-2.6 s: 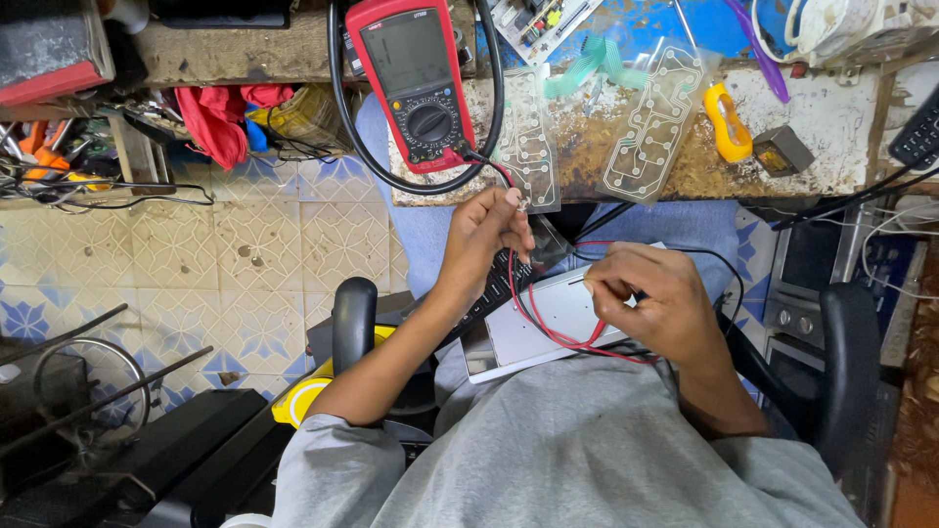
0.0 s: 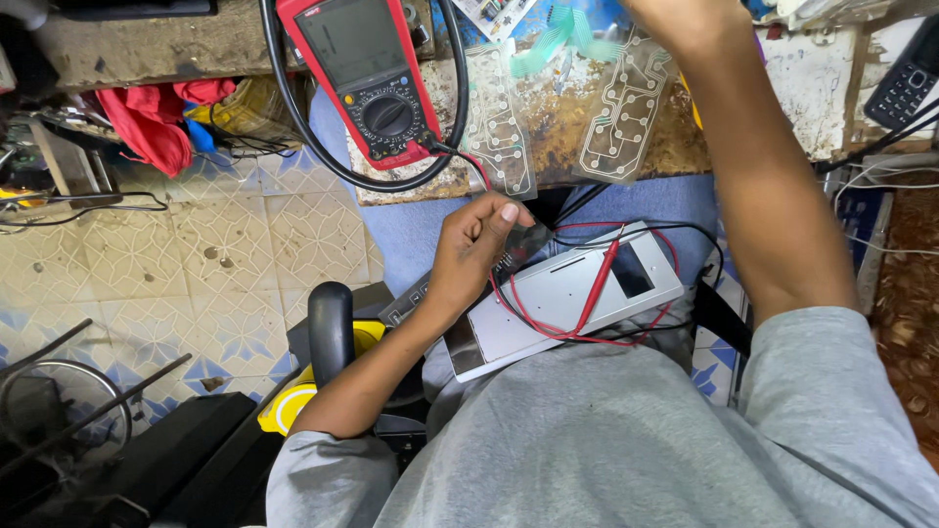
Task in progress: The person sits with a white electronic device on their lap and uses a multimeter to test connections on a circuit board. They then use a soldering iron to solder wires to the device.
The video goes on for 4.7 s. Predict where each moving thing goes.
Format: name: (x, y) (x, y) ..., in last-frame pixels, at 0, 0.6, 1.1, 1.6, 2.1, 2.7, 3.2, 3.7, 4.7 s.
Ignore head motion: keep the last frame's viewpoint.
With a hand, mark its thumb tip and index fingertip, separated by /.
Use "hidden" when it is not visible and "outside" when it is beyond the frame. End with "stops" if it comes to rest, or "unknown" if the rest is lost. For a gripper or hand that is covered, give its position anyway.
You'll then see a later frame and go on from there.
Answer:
solder spool with yellow label: hidden hidden (593, 43) (560, 132) stops
left hand: (512, 207)/(532, 220) (514, 209)/(533, 222) (520, 215)/(536, 231) (528, 223)/(541, 244) (543, 234)/(556, 250) (553, 227)/(548, 204) (555, 217)/(563, 216) (544, 210)/(550, 207) (558, 222)/(559, 213)

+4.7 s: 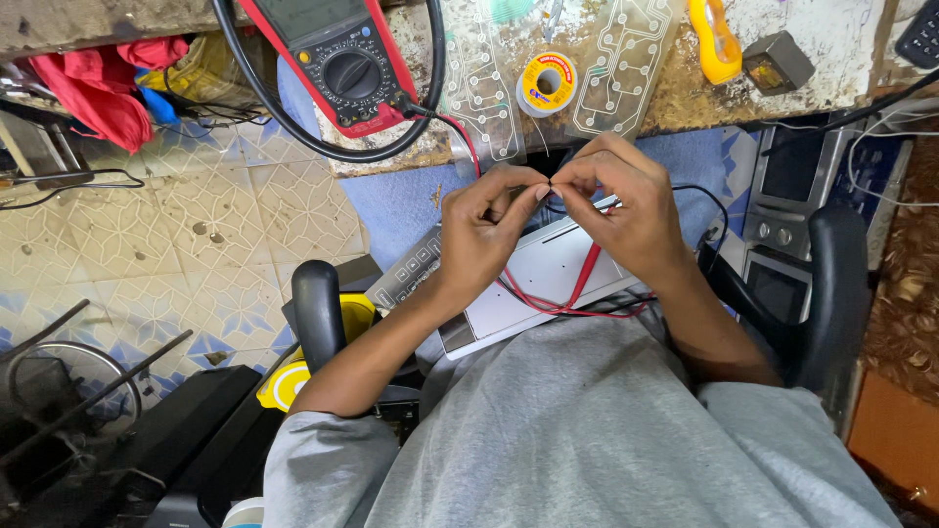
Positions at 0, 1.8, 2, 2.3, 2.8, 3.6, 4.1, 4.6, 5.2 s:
soldering iron: hidden hidden (810, 202) (737, 195) (707, 161) (688, 154) stops
small electronic component: (550, 183) hidden hidden hidden (543, 160) stops
left hand: (545, 187)/(545, 177) (537, 176)/(536, 174) (537, 167)/(537, 171) stops

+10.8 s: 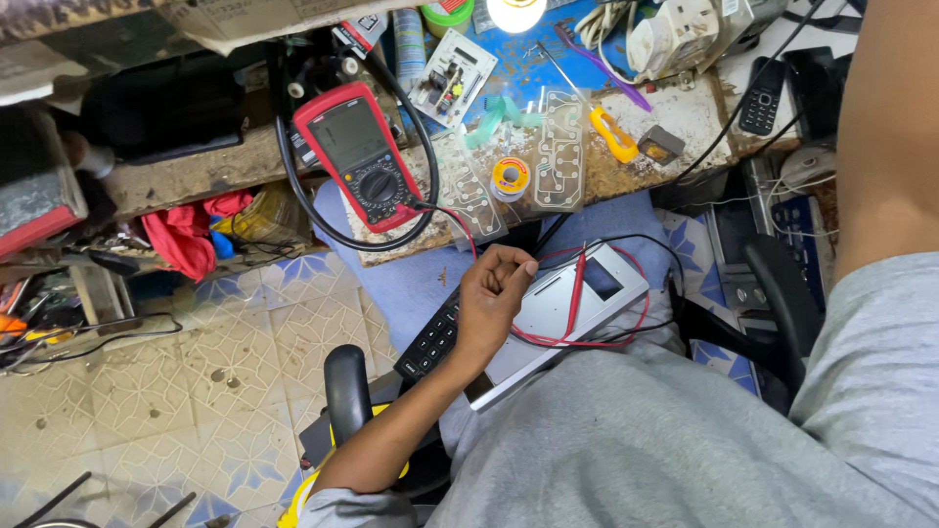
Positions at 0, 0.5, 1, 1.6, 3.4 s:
left hand: (532, 264)/(531, 261) (527, 257)/(526, 252) (334, 237)/(343, 234) (331, 229)/(331, 222) (338, 223)/(338, 217)

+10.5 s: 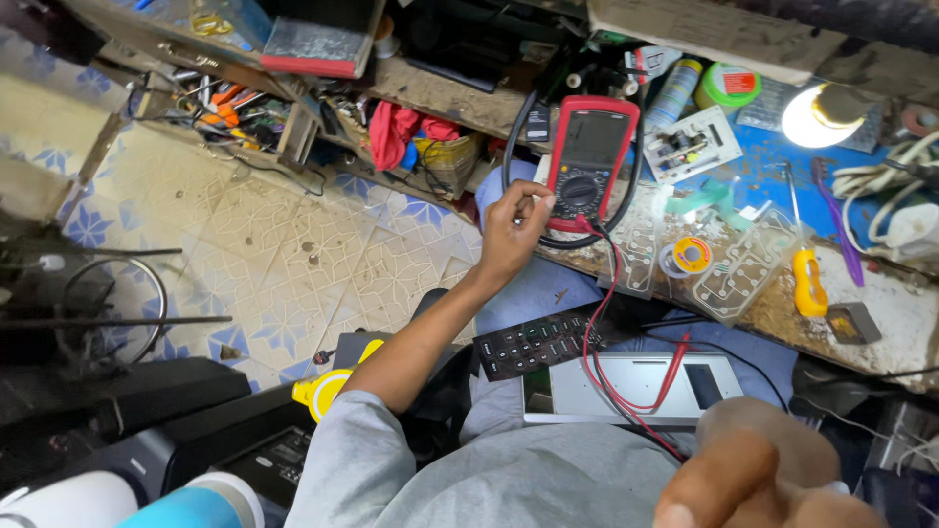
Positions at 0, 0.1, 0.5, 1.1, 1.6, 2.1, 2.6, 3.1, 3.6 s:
masking tape roll: hidden hidden hidden hidden hidden (477, 372) (627, 470) (740, 361) (895, 313)
left hand: (551, 200)/(551, 196) (555, 199)/(555, 197) (550, 199)/(549, 193) (553, 199)/(553, 190) (552, 198)/(550, 189) (536, 194)/(538, 188) (554, 202)/(554, 202) (562, 215)/(565, 212) (577, 222)/(578, 219)

